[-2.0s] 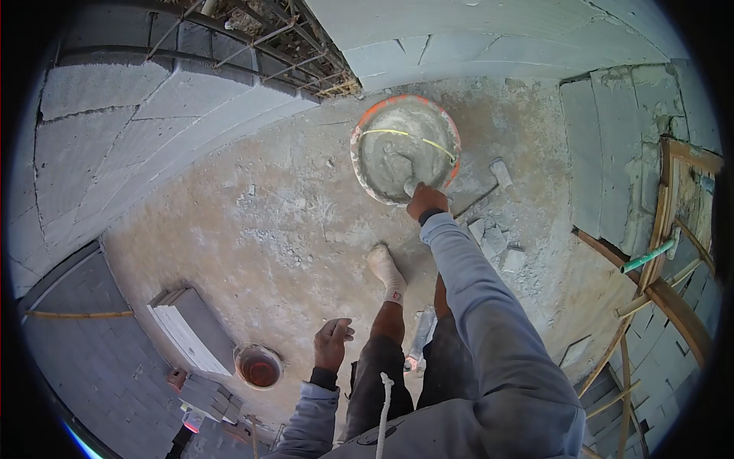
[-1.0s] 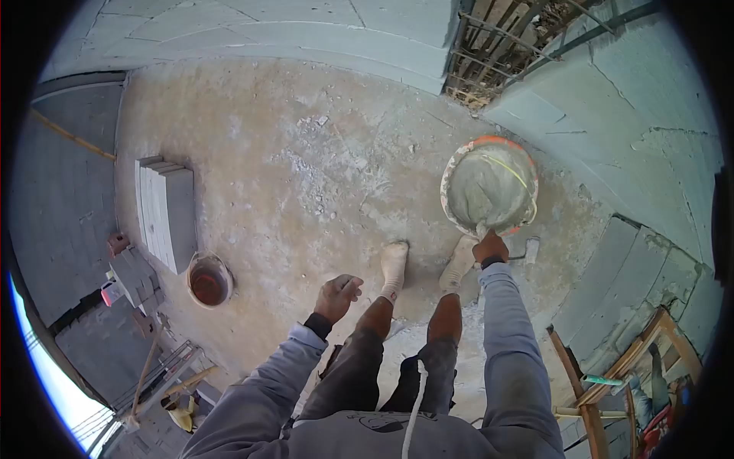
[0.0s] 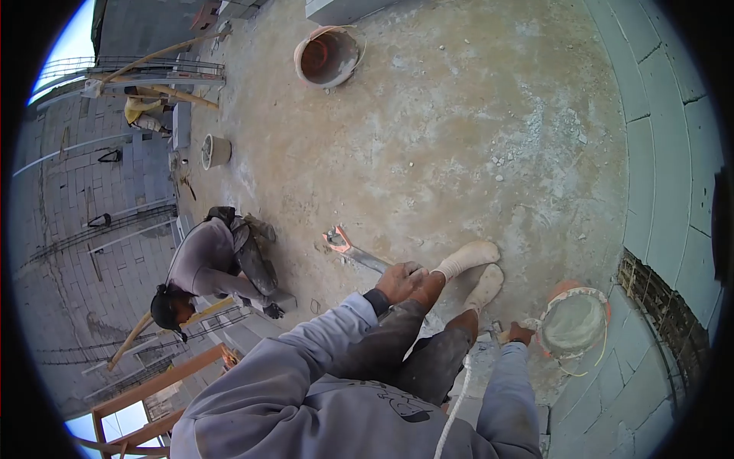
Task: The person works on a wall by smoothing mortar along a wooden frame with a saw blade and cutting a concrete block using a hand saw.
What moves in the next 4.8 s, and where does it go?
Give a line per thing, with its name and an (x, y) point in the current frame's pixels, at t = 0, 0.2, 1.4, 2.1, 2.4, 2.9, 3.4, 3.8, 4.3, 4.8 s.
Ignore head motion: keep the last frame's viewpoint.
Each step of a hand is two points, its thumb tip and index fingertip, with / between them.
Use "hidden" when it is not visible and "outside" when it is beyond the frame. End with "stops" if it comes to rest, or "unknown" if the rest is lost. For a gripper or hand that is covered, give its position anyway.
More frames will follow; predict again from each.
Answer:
green-handled mallet: hidden hidden outside outside outside outside outside outside (432, 415) (389, 374)
left hand: (423, 272)/(421, 276) (417, 283)/(417, 289) outside outside outside outside outside outside outside outside
right hand: (513, 322)/(535, 330) (513, 326)/(532, 343) (349, 423)/(347, 415) (343, 422)/(340, 411) (378, 431)/(377, 421) (419, 457)/(418, 447) outside outside (444, 420)/(441, 415) (396, 360)/(396, 352)

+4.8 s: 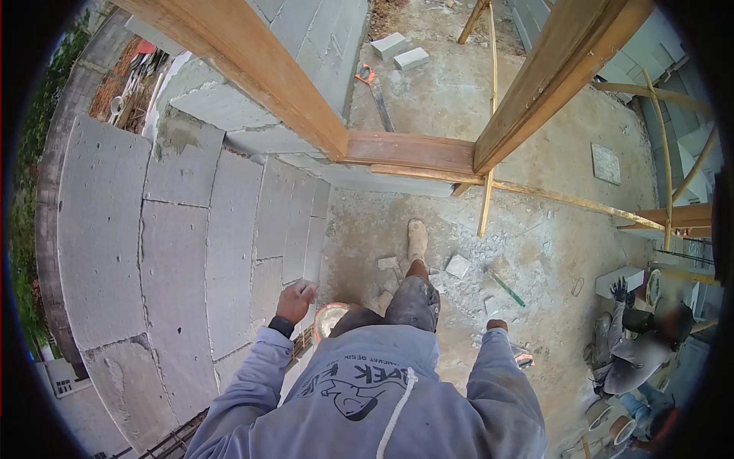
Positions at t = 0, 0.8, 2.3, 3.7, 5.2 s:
hand saw with orange handle: (377, 99) (377, 99) (373, 67) (247, 331) (350, 416)
left hand: (313, 287)/(313, 294) (307, 218)/(313, 228) (298, 245)/(306, 253) (309, 332)/(284, 320) (346, 433)/(348, 420)
right hand: (487, 321)/(487, 323) (388, 99)/(392, 103) (384, 80)/(387, 83) (239, 268)/(239, 254) (334, 369)/(321, 368)

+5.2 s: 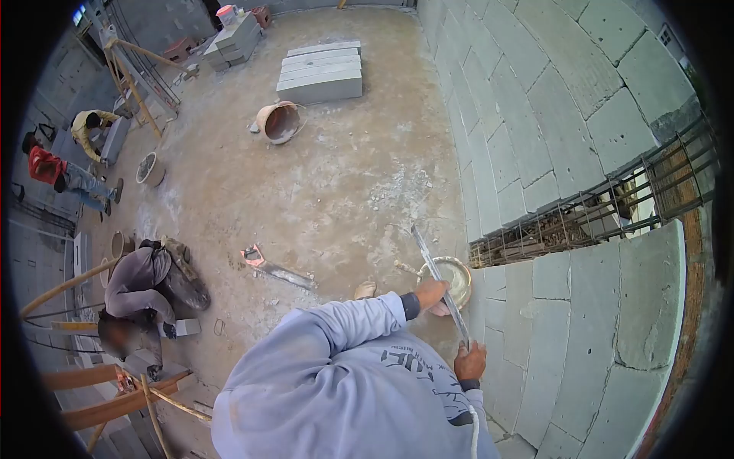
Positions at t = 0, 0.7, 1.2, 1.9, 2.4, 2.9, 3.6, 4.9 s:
hand saw with orange handle: (445, 296) (339, 174) (345, 87) (336, 57) (349, 52) (334, 39) (377, 41) (319, 55)
left hand: (449, 284)/(446, 293) (326, 157)/(334, 164) (300, 78)/(303, 87) (269, 45)/(271, 51) (295, 37)/(295, 44) (287, 39)/(287, 46) (289, 42)/(291, 49) (293, 88)/(296, 95)
right hand: (463, 350)/(474, 344) (394, 197)/(407, 190) (373, 91)/(384, 93) (345, 58)/(352, 59) (357, 51)/(359, 54) (348, 37)/(350, 39) (381, 35)/(382, 38) (315, 53)/(318, 54)

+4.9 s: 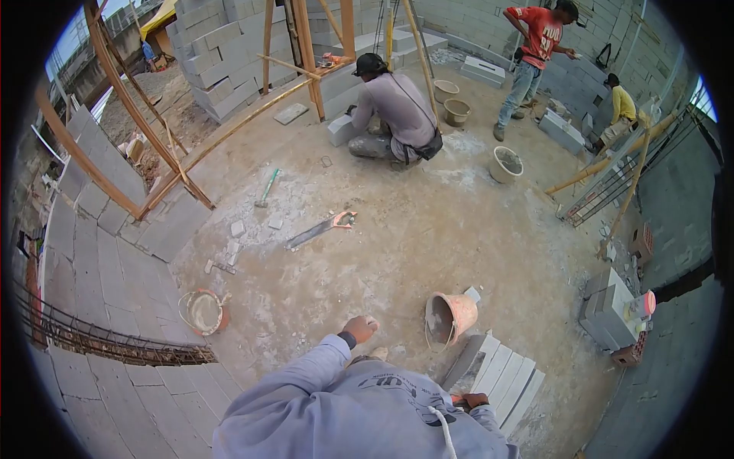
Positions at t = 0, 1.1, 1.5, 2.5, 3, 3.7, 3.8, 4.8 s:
hand saw with orange handle: (458, 399) (361, 308) (213, 297) (127, 183) (90, 174) (86, 177) stops
left hand: (377, 325)/(375, 326) (341, 339)/(343, 335) (223, 308)/(234, 311) (130, 203)/(137, 203) (105, 211)/(110, 212) (109, 215)/(113, 217) (108, 214)/(113, 216) (84, 176)/(84, 177)
right hand: (462, 397)/(463, 400) (406, 337)/(409, 328) (262, 311)/(268, 306) (137, 175)/(140, 172) (96, 165)/(96, 161) (90, 172)/(89, 168) stops

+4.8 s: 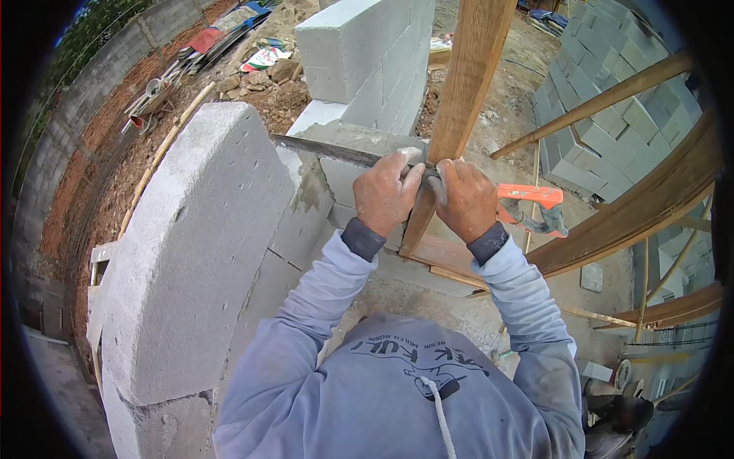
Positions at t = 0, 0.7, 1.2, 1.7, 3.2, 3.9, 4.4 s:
hand saw with orange handle: (413, 172) (460, 213) (527, 366) outside outside outside outside
left hand: (418, 167)/(414, 158) (449, 210)/(448, 205) (533, 366)/(532, 365) outside outside outside outside
right hand: (441, 182)/(444, 170) (475, 224)/(479, 211) (529, 377)/(537, 369) outside outside outside outside

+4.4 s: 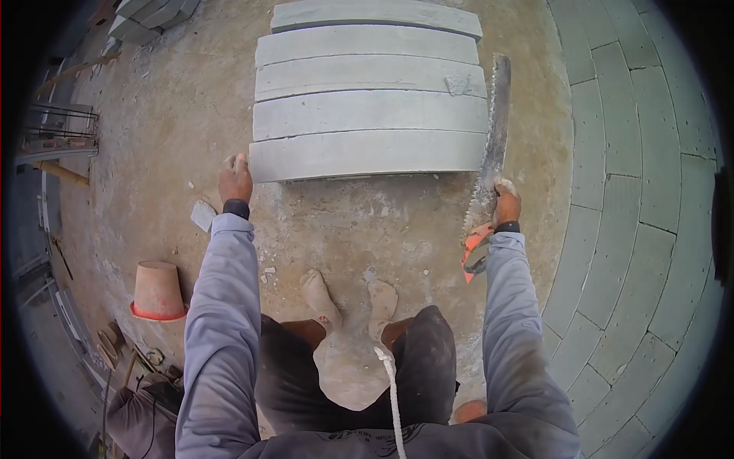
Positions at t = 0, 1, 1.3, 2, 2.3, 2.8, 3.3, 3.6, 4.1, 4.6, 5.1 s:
hand saw with orange handle: (491, 172) (484, 213) (482, 219) (453, 218) (447, 217) (447, 216) (445, 218) (455, 208) (474, 205) (481, 223) (429, 289)
light grey concrete block: (367, 155) (369, 197) (372, 205) stops
left hand: (242, 154)/(234, 157) (255, 221)/(261, 222) (270, 217)/(265, 219) (331, 191)/(325, 189) (356, 210)/(349, 208) (369, 219)/(360, 216) (370, 219)/(360, 217) (371, 220)/(362, 217) (369, 219)/(359, 216) (369, 221)/(359, 216) (369, 219)/(358, 206)
right hand: (497, 181)/(495, 178) (476, 239)/(475, 233) (492, 241)/(490, 240) (476, 210)/(477, 206) (476, 210)/(476, 207) (475, 210)/(478, 208) (476, 211)/(476, 208) (483, 214)/(483, 212) (498, 247)/(505, 249) (496, 285)/(500, 281) (426, 359)/(428, 360)

